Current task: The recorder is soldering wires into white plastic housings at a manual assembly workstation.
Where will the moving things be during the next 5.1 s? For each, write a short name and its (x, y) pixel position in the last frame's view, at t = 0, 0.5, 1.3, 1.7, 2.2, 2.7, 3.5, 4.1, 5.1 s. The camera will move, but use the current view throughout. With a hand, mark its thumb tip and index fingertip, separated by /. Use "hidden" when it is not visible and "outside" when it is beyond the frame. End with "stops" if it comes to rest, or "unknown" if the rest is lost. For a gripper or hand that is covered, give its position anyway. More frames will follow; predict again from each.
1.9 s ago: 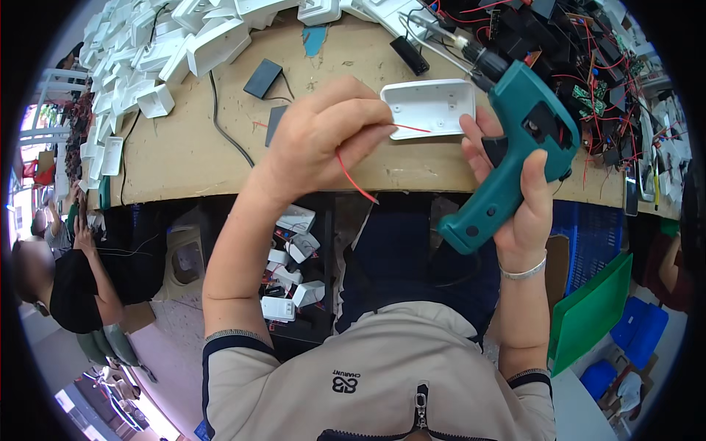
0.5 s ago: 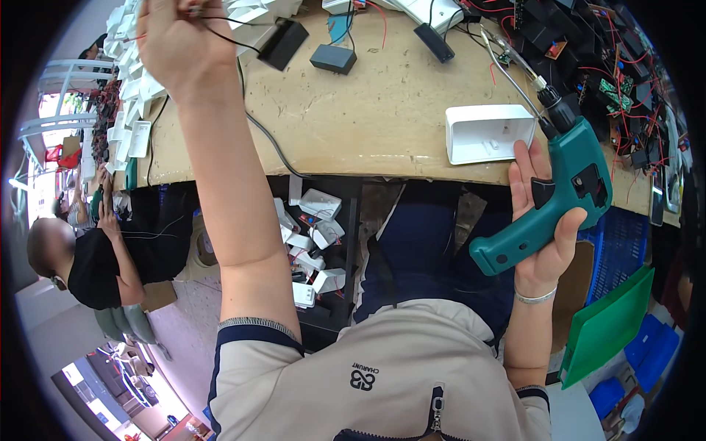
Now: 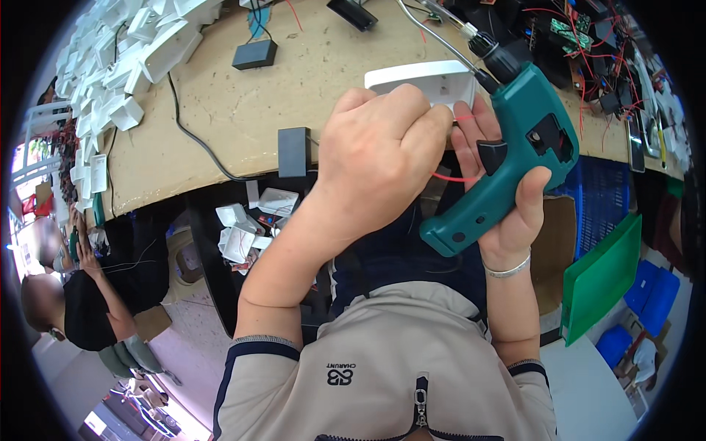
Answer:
teal soldering gun: (532, 138) (553, 158) (582, 189) (582, 257) (567, 250) (554, 230) (551, 226) hidden (554, 229)
white plastic housing: (421, 86) (426, 88) (432, 90) (435, 89) stops
left hand: (432, 126)/(439, 119) (419, 122)/(427, 113) (425, 114)/(421, 110) (428, 101)/(425, 94) (427, 99)/(423, 92) (437, 105)/(433, 97) (419, 103)/(416, 102) (417, 102)/(412, 102) (430, 100)/(427, 95)

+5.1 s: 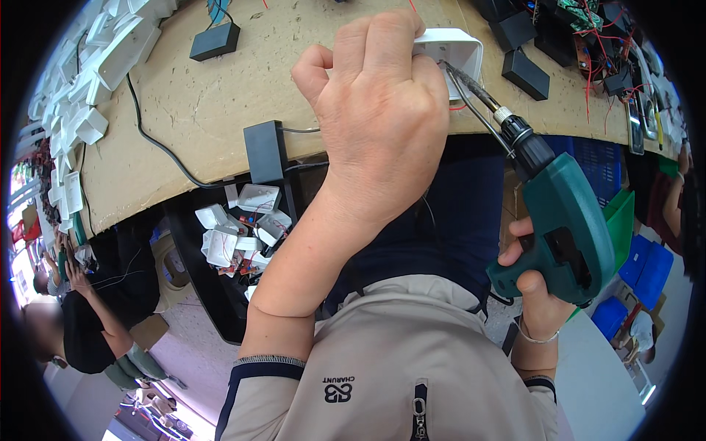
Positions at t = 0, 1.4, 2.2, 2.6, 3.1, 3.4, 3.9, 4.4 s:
teal soldering gun: (565, 225) (566, 136) (605, 161) (613, 241) (575, 258) (569, 247) (564, 235) (561, 222)
white plastic housing: (430, 64) (433, 66) (417, 58) (423, 62) (428, 62) stops
left hand: (421, 79)/(418, 73) (444, 110)/(455, 88) (427, 102)/(439, 96) (429, 87)/(426, 75) (417, 68)/(412, 63) (424, 71)/(421, 69) (430, 71)/(424, 73) (432, 82)/(438, 60)
right hand: (524, 282)/(538, 205) (605, 188)/(520, 93) (630, 215)/(562, 114) (596, 298)/(577, 192) (537, 311)/(539, 226) (528, 308)/(537, 217) (516, 295)/(535, 208) (512, 282)/(529, 203)

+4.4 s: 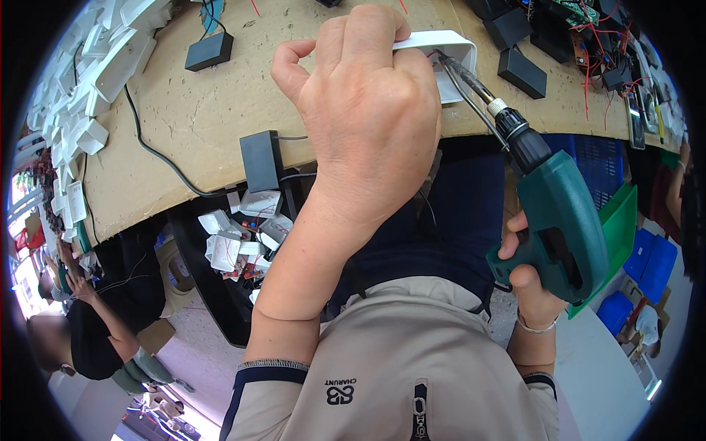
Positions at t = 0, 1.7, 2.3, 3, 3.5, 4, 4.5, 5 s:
teal soldering gun: (560, 223) (556, 222) (560, 238) (599, 260) (607, 252) (598, 250) (605, 247) (607, 246)
white plastic housing: (424, 66) (424, 68) (422, 68) (420, 68) (186, 278) hidden hidden hidden
black module with red wires: (260, 161) (262, 161) (261, 161) (274, 151) hidden hidden hidden hidden
white plastic housing: (125, 65) (125, 65) (125, 65) (125, 65) (125, 65) (125, 65) (105, 89) (381, 83)
left hand: (426, 86)/(432, 63) (445, 112)/(462, 70) (450, 124)/(469, 73) (403, 110)/(399, 44) (193, 321)/(167, 235) (131, 171)/(125, 155) (72, 115)/(68, 109) (349, 81)/(349, 50)
right hand: (511, 284)/(529, 203) (503, 278)/(513, 237) (509, 302)/(539, 208) (555, 307)/(585, 214) (574, 298)/(593, 206) (564, 297)/(584, 204) (571, 295)/(586, 204) (577, 291)/(594, 205)

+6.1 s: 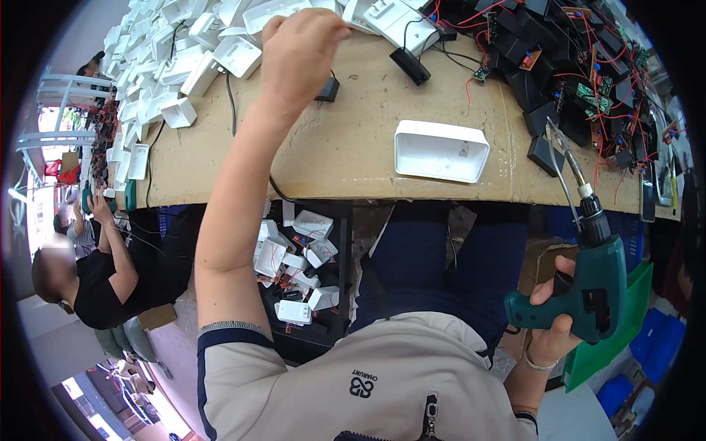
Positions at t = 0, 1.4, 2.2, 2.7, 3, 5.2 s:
teal soldering gun: (593, 287) (555, 195) (562, 209) (582, 286) (553, 318) (545, 272)
white plastic housing: (441, 152) (441, 152) (441, 152) (453, 142) (455, 141) hidden
black module with red wires: (324, 89) (347, 153) (351, 155) (342, 159) (347, 155) hidden
left hand: (341, 30)/(346, 26) (452, 190)/(455, 183) (458, 215)/(463, 207) (443, 167)/(445, 159) (452, 161)/(450, 153) unknown
right hand: (563, 322)/(582, 254) (545, 231)/(536, 162) (493, 220)/(531, 177) (514, 292)/(551, 243) (498, 332)/(527, 287) (491, 307)/(520, 262)

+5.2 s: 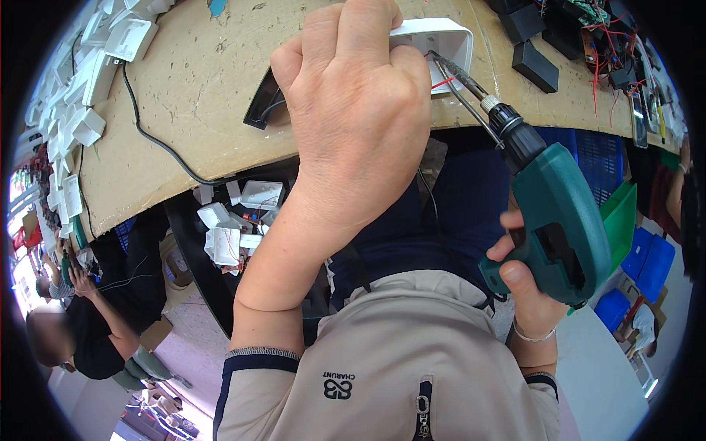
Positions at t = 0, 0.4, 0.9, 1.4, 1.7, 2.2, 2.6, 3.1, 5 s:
teal soldering gun: (558, 218) (560, 223) (564, 231) (608, 255) (592, 162) (566, 113) (554, 106) (621, 216) (559, 218)
right hand: (496, 268)/(524, 206) (502, 272)/(531, 196) (509, 279)/(536, 201) (557, 305)/(575, 202) (602, 232)/(536, 105) (588, 161)/(502, 83) (591, 148)/(501, 82) (594, 270)/(570, 162) (500, 263)/(521, 214)

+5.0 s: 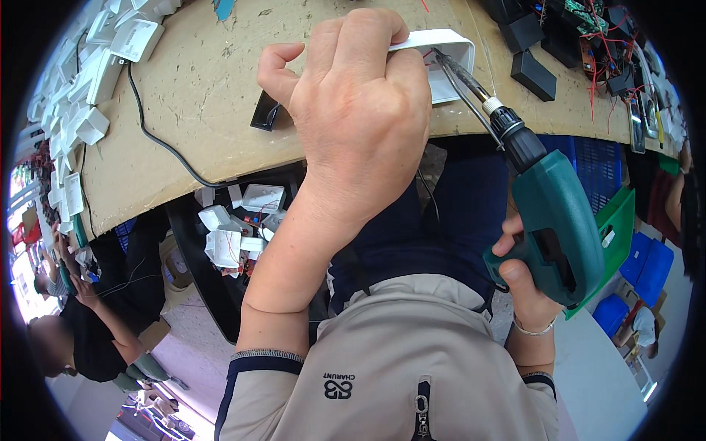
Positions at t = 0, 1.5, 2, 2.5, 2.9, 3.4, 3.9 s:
teal soldering gun: (555, 223) (558, 243) (563, 244) (563, 227) (562, 223) (567, 229) (592, 259)
left hand: (414, 72)/(411, 68) (439, 45)/(435, 43) (419, 72)/(411, 70) (426, 83)/(419, 67) (427, 93)/(422, 71) (432, 101)/(429, 66) (430, 107)/(432, 63)
right hand: (497, 266)/(518, 219) (499, 287)/(532, 213) (505, 292)/(538, 214) (503, 274)/(530, 212) (506, 271)/(532, 209) (513, 280)/(540, 207) (542, 302)/(564, 216)

